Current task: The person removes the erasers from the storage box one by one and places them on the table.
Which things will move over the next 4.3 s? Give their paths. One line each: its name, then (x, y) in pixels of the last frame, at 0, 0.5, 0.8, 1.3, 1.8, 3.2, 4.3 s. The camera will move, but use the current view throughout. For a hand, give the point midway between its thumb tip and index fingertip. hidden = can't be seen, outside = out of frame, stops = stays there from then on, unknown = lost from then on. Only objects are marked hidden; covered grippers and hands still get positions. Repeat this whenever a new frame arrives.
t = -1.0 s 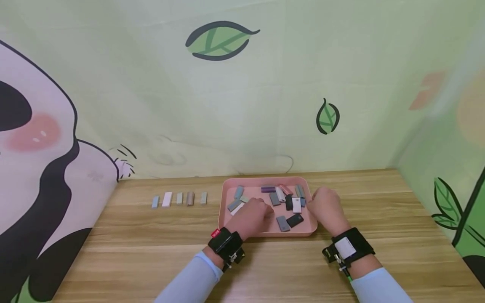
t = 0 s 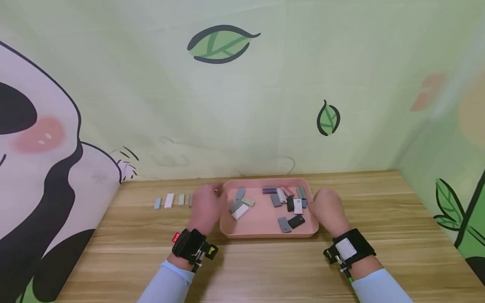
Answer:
left hand: (224, 186) (207, 197) (203, 208) (201, 208) (201, 209) (246, 191) (246, 192)

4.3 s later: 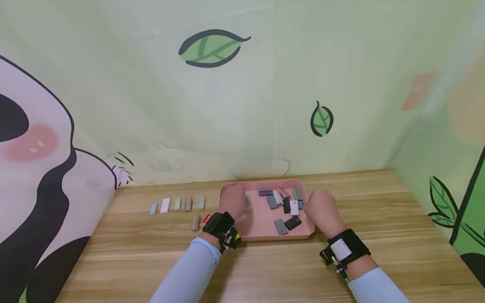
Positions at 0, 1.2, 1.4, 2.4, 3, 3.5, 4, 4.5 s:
teal-blue eraser: hidden (211, 183) (199, 187) (185, 221) stops
left hand: (242, 194) (213, 182) (202, 185) (186, 213) (186, 215) (184, 209) (216, 180) (249, 192)

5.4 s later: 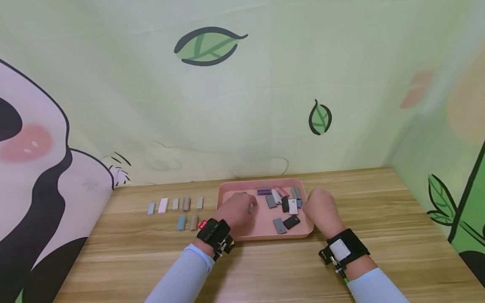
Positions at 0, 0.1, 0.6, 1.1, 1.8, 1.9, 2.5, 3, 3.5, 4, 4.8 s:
pale green eraser: (251, 208) (251, 208) (251, 208) (248, 206) (234, 195) (229, 194) (189, 196) hidden hidden hidden (169, 224)
left hand: (251, 203) (251, 203) (249, 201) (249, 201) (236, 192) (232, 190) (193, 191) (173, 208) (174, 215) (174, 217) (224, 196)

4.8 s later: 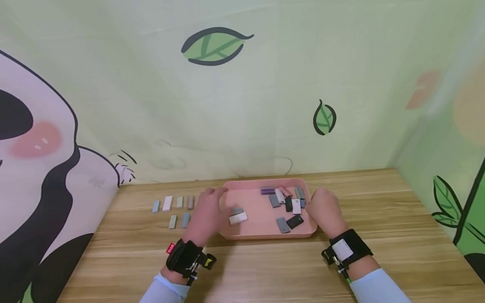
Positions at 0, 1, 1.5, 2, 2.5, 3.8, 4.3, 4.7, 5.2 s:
white eraser: (239, 218) hidden hidden (247, 221) (244, 221) (160, 203) (162, 214) stops
left hand: (228, 195) (245, 212) (245, 213) (244, 213) (244, 217) (166, 197) (166, 208) (167, 211) (168, 216)

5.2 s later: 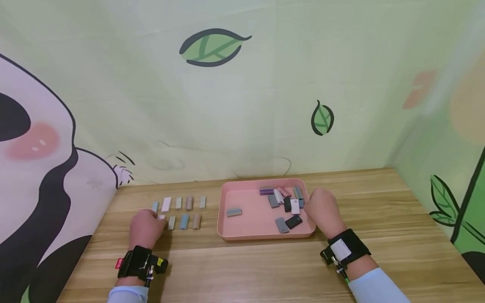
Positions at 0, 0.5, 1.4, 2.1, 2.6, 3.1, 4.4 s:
gray-blue eraser: (234, 212) (234, 212) (234, 212) hidden hidden (241, 221) (149, 200)
left hand: (167, 217) (173, 193) (241, 199) (242, 210) (241, 213) (241, 218) (157, 192)

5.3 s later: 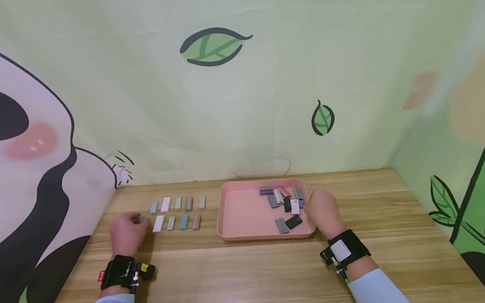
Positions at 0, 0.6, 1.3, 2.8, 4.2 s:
left hand: (150, 212) (155, 214) (173, 195) (219, 212) (220, 211)
right hand: (300, 204) (301, 204) (300, 204) (299, 204) (270, 219)

